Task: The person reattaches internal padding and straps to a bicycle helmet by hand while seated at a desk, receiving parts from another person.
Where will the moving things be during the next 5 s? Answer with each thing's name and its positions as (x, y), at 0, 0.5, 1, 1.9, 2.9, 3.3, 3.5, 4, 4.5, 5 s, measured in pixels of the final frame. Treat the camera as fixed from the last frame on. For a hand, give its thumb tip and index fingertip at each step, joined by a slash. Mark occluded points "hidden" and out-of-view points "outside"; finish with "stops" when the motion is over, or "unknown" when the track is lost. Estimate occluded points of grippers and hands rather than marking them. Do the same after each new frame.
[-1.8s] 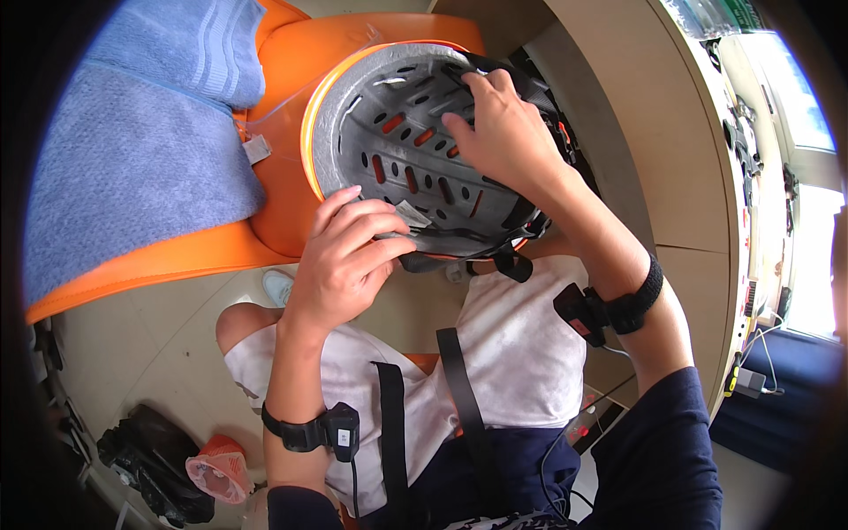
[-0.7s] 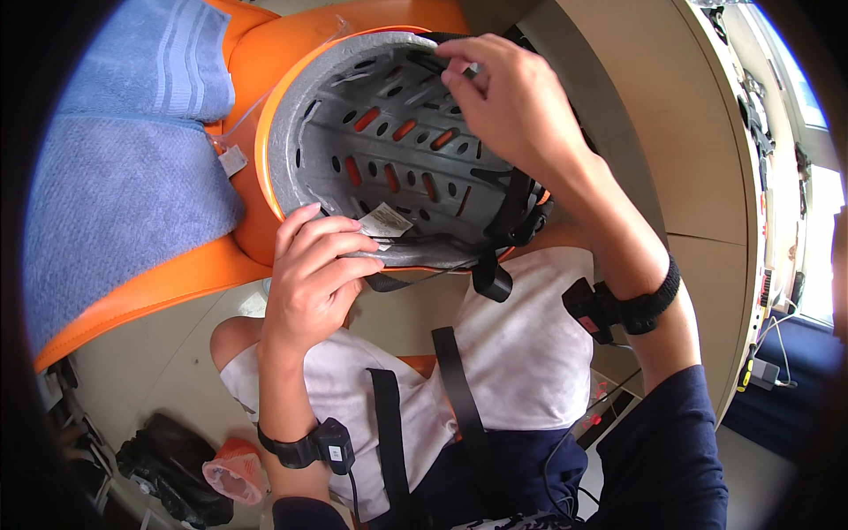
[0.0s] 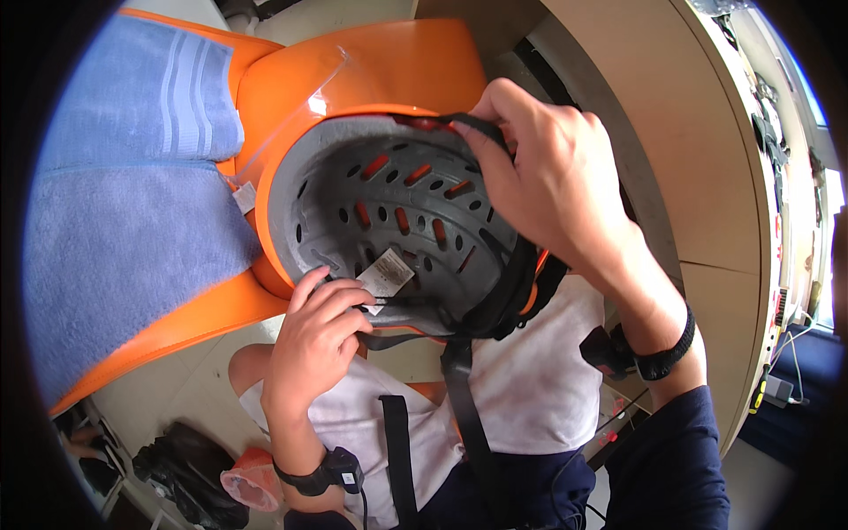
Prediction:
orange helmet with grey lining: (401, 223) (402, 234) (401, 236) (398, 242) (415, 219) (419, 218) (418, 219) (417, 221) (418, 224) (435, 219)
left hand: (349, 330)/(358, 330) (365, 341)/(377, 323) (423, 197)/(435, 184) (417, 232)/(429, 210) (491, 154)/(476, 148) (490, 148)/(479, 147) (491, 157)/(481, 162) (488, 151)/(482, 151) (484, 145)/(476, 155) (533, 325)/(510, 296)
right hand: (471, 142)/(498, 131) (481, 187)/(486, 172) unknown

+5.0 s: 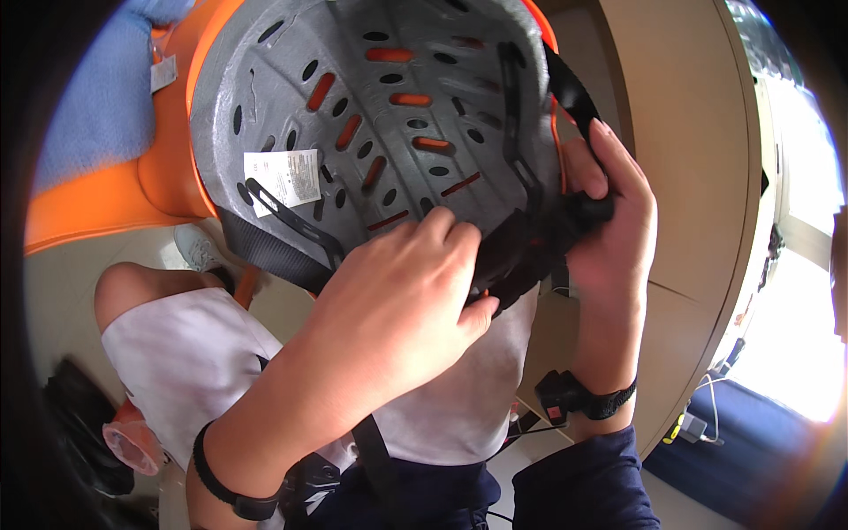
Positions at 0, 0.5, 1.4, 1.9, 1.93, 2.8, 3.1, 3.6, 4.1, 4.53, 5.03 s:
orange helmet with grey lining: (382, 130) (385, 141) (386, 154) (375, 153) (374, 154) (371, 172) (370, 174) (365, 175) (358, 173) (349, 176) (359, 176)
left hand: (475, 306)/(454, 260) (478, 298)/(445, 236) (299, 321)/(294, 304) (348, 315)/(348, 288) (348, 313)/(348, 288) (334, 340)/(314, 332) (353, 348)/(318, 328) (395, 348)/(376, 301) (404, 331)/(379, 288) (399, 227)/(373, 227) (384, 231)/(373, 230)
right hand: (600, 126)/(562, 108) (565, 178)/(586, 130) (492, 254)/(528, 217) (482, 280)/(528, 249) (481, 280)/(526, 251) (467, 317)/(500, 301) (458, 328)/(477, 291) (459, 334)/(474, 276) (451, 327)/(469, 305) (450, 325)/(471, 306) (451, 322)/(461, 283)

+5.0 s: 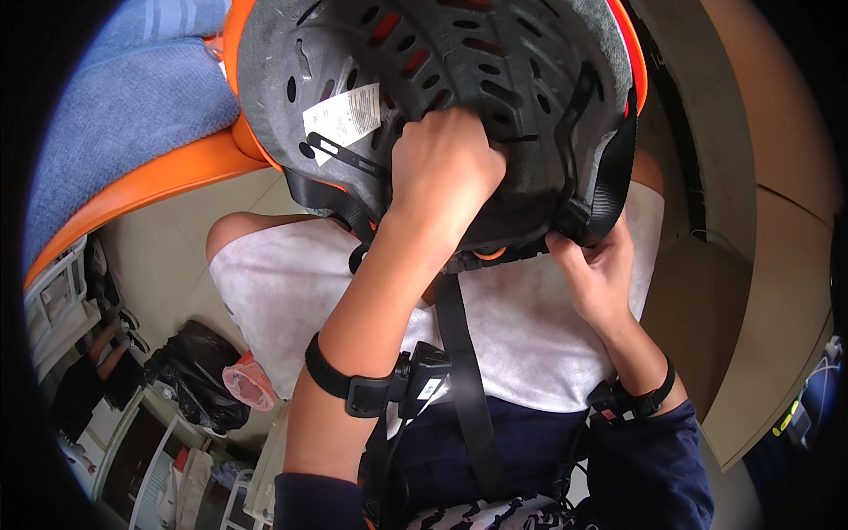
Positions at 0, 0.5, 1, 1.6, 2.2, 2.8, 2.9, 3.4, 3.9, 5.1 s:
orange helmet with grey lining: (437, 99) (427, 94) (418, 91) (436, 79) (439, 35) outside outside outside stops
left hand: (473, 148)/(463, 149) (485, 141)/(466, 132) (488, 139)/(469, 128) (472, 236)/(464, 194) (497, 163)/(460, 128) (390, 139)/(394, 84) (354, 129)/(363, 82) (372, 172)/(395, 71) (425, 334)/(431, 303) (329, 409)/(340, 352)
right hand: (551, 241)/(561, 197) (541, 237)/(563, 217) (541, 234)/(571, 219) (553, 206)/(576, 186) (538, 183)/(532, 176) (529, 176)/(518, 161) (519, 179)/(512, 167) (583, 198)/(566, 199) unknown

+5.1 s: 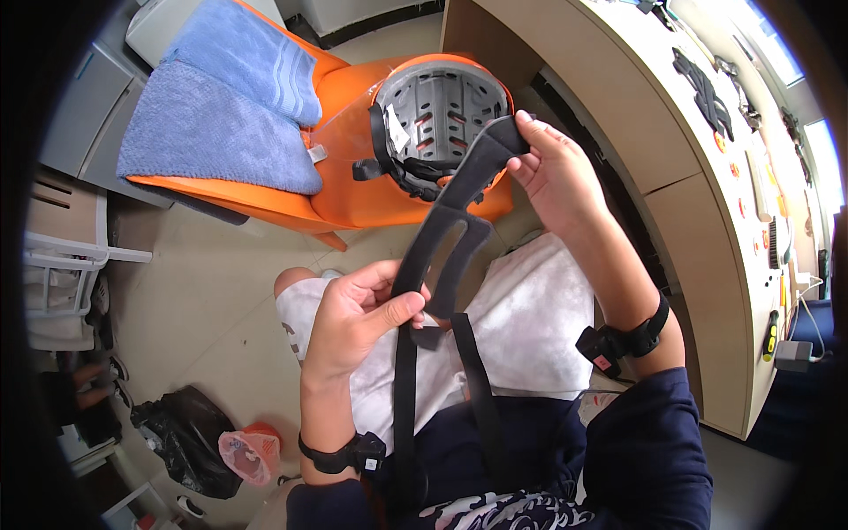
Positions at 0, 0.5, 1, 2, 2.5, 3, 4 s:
long black padding strip: (448, 219) (428, 238) (371, 237) (413, 244) (413, 245) (415, 261) (449, 306)
left hand: (415, 295)/(423, 268) (339, 255)/(350, 238) (299, 226)/(289, 210) (295, 222)/(289, 206) (299, 231)/(297, 219) (276, 270)/(291, 245) (348, 245)/(355, 224)
right hand: (525, 113)/(514, 127) (571, 159)/(561, 175) (475, 276)/(467, 269) (518, 276)/(514, 279) (530, 260)/(521, 262) (538, 253)/(533, 248) (504, 264)/(488, 228)

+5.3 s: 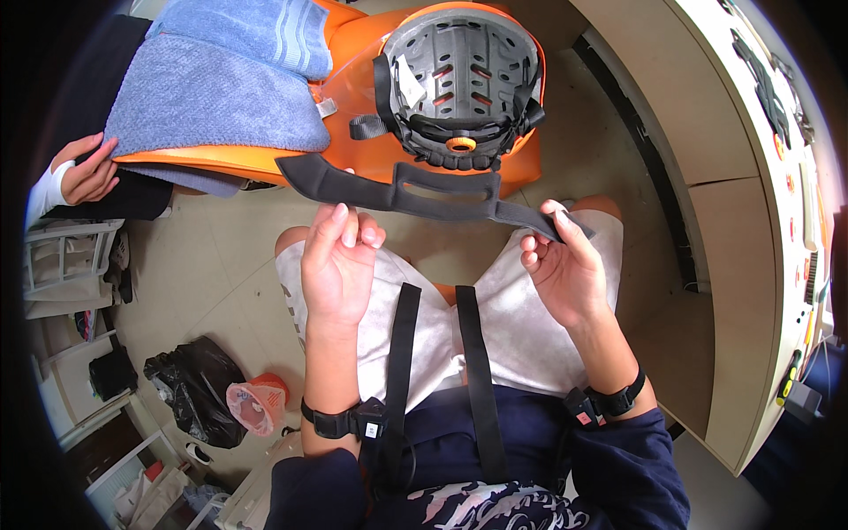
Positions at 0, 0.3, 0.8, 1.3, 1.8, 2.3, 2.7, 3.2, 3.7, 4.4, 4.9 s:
long black padding strip: (445, 199) (392, 203) (390, 208) (415, 203) (430, 222) (433, 209) (428, 277) (472, 242) (478, 203) (480, 139) (456, 17)
left hand: (338, 206)/(344, 217) (359, 227)/(369, 181) (358, 215)/(366, 185) (383, 199)/(380, 166) (411, 211)/(397, 168) (401, 200)/(403, 165) (416, 252)/(428, 229) (387, 260)/(387, 235) (349, 233)/(346, 220) (337, 191)/(334, 175) (397, 43)/(387, 45)
right hand: (564, 216)/(547, 207) (490, 283)/(494, 243) (507, 277)/(492, 248) (515, 289)/(504, 265) (504, 313)/(492, 287) outside (481, 344)/(483, 277) (534, 247)/(540, 231) (589, 204)/(588, 188) (595, 136)/(600, 125) (534, 41)/(534, 31)

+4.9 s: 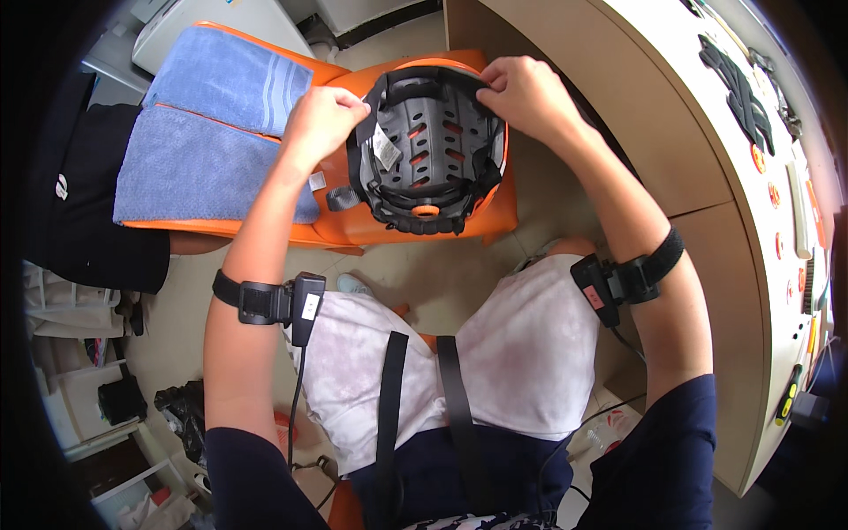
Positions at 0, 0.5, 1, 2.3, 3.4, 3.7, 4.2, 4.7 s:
long black padding strip: (415, 79) (417, 93) (423, 93) (415, 92) (667, 270) (764, 222) (750, 212) (750, 212)
left hand: (365, 111)/(357, 113) (364, 120)/(354, 127) (369, 121)/(357, 128) (379, 113)/(371, 117) (516, 247)/(503, 240) (737, 122)/(722, 110) (756, 240)/(765, 218) (658, 306)/(689, 308)
right hand: (489, 94)/(490, 82) (480, 104)/(491, 102) (483, 116)/(491, 116) (476, 99)/(489, 101) (763, 348)/(757, 343) (780, 356)/(787, 347) (770, 355)/(778, 354) (772, 393)/(768, 377)

